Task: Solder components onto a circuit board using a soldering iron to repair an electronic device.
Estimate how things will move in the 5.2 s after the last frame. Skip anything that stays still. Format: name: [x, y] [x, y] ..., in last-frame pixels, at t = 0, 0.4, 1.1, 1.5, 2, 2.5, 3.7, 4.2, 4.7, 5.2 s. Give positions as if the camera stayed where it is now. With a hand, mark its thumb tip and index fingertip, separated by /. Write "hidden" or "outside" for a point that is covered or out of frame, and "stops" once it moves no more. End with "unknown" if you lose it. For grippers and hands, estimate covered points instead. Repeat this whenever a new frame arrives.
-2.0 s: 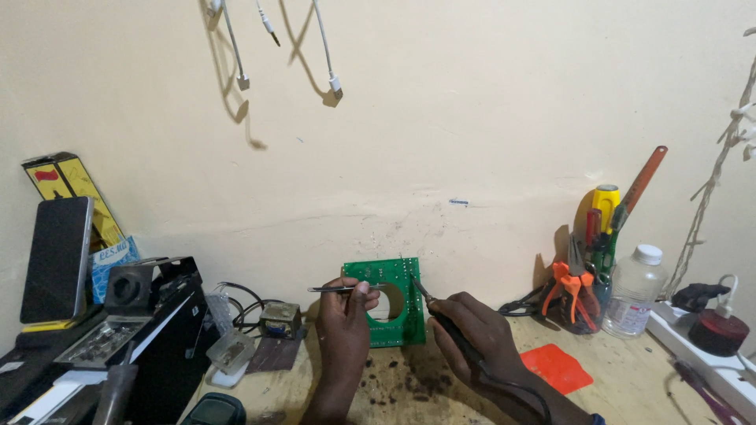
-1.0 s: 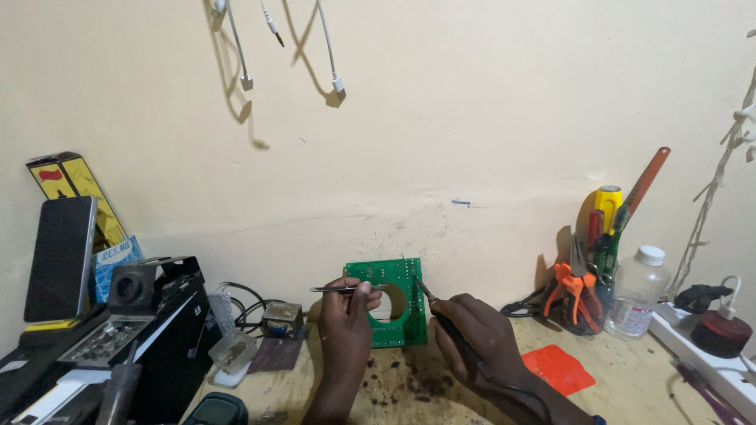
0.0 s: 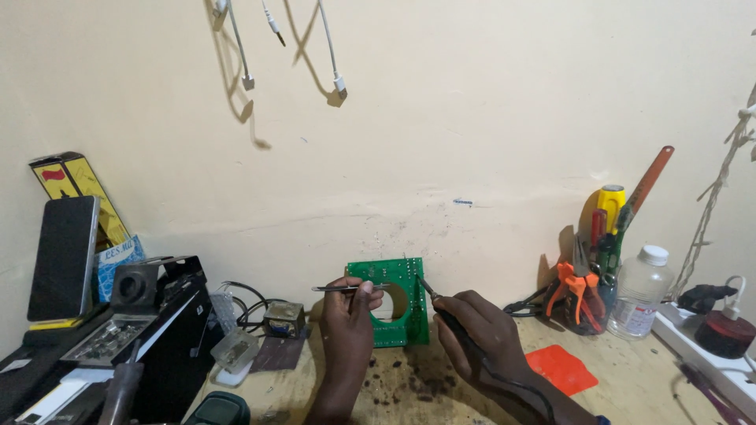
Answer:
green circuit board: [390, 300] [389, 301] [389, 301] [388, 300] [388, 300] [388, 301] [388, 302] [387, 293] [399, 288] [411, 292]
black soldering iron: [456, 327] [456, 328] [455, 327] [454, 328] [452, 328] [455, 327] [454, 328] [478, 305] [485, 303] [491, 300]
black tweezers: [348, 288] [348, 289] [349, 290] [347, 289] [347, 288] [346, 288] [336, 293] [408, 308] [388, 304] [368, 301]
left hand: [364, 284]/[362, 283] [364, 285]/[361, 284] [363, 285]/[362, 284] [363, 285]/[360, 283] [363, 285]/[362, 283] [364, 284]/[362, 284] [351, 287]/[357, 283] [429, 313]/[402, 299] [392, 303]/[405, 296] [384, 303]/[399, 281]
right hand: [438, 321]/[434, 304] [438, 321]/[435, 303] [438, 322]/[434, 304] [438, 323]/[433, 306] [438, 324]/[431, 304] [438, 323]/[434, 305] [438, 323]/[433, 305] [459, 299]/[460, 286] [467, 294]/[465, 285] [472, 293]/[473, 281]

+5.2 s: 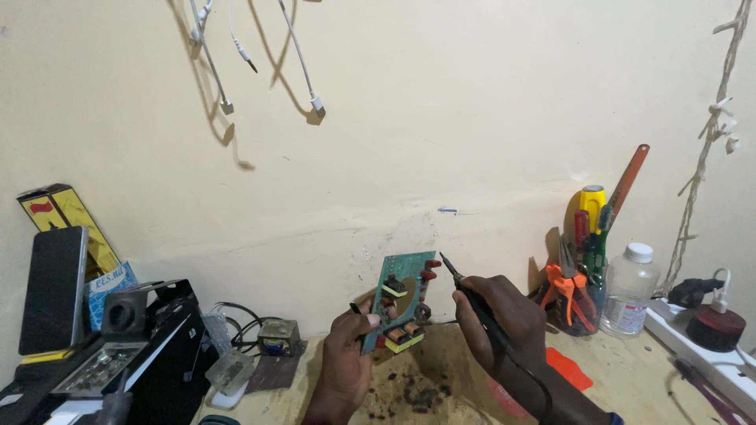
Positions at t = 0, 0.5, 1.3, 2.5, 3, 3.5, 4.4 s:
green circuit board: [400, 300] [396, 301] [384, 309] [373, 306] stops
black soldering iron: [476, 303] [476, 300] [477, 294] [442, 323] stops
black tweezers: [358, 311] [351, 311] [349, 319] [396, 323] stops
left hand: [373, 312]/[389, 289] [365, 312]/[388, 296] [388, 335]/[388, 312] [409, 319]/[390, 311] stops
right hand: [457, 298]/[458, 285] [459, 297]/[460, 279] [460, 292]/[464, 273] [423, 319]/[420, 307] stops

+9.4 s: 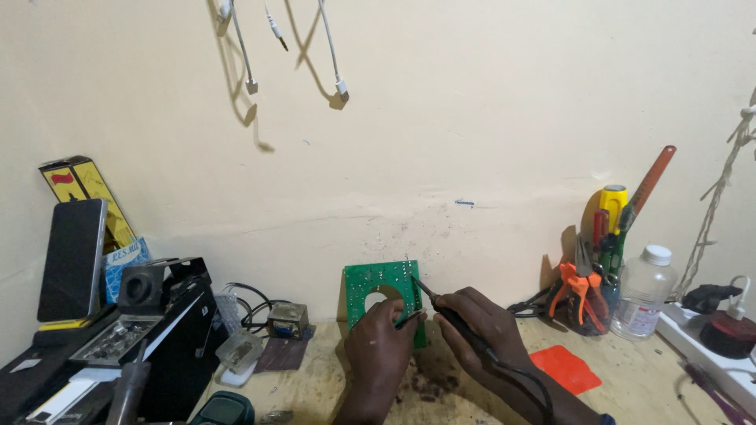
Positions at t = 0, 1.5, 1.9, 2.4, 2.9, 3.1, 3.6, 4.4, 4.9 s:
black soldering iron: [452, 318] [454, 317] [453, 319] [456, 313] [454, 316] [453, 316] [449, 320] [467, 269] [466, 273]
right hand: [439, 318]/[434, 303] [440, 319]/[436, 301] [439, 320]/[435, 303] [441, 315]/[439, 300] [438, 319]/[433, 301] [436, 319]/[431, 299] [434, 322]/[427, 299] [448, 277]/[437, 269] [447, 281]/[442, 277]

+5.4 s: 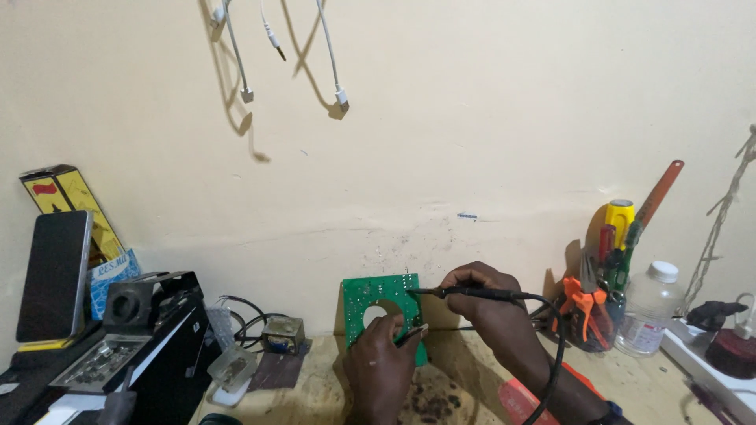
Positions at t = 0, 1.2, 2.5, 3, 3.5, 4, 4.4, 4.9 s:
right hand: [451, 299]/[444, 293] [455, 280]/[476, 274] [446, 287]/[453, 292] [444, 296]/[452, 290] stops

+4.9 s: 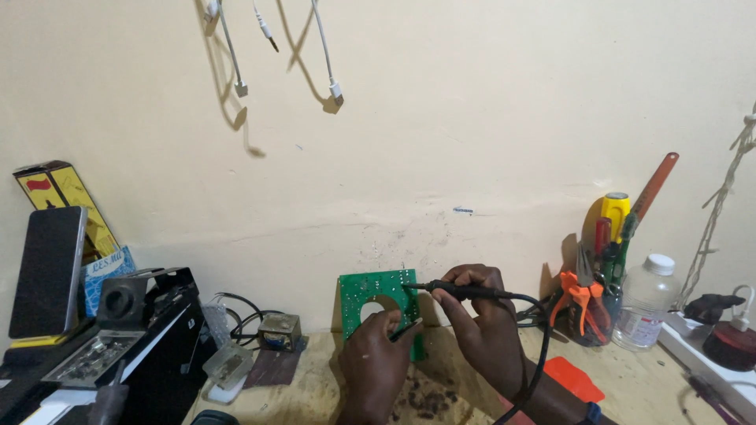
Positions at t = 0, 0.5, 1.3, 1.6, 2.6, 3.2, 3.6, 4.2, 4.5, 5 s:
black soldering iron: [458, 290] [459, 298] [460, 297] [458, 299] [457, 307] [454, 308] [456, 305] [457, 303] [456, 303] [466, 304]
right hand: [442, 292]/[453, 290] [438, 299]/[452, 296] [441, 298]/[452, 293] [438, 301]/[449, 297] [435, 308]/[445, 298] [433, 310]/[445, 300] [436, 305]/[444, 294] [435, 304]/[447, 297] [434, 302]/[445, 297] [441, 300]/[455, 298]

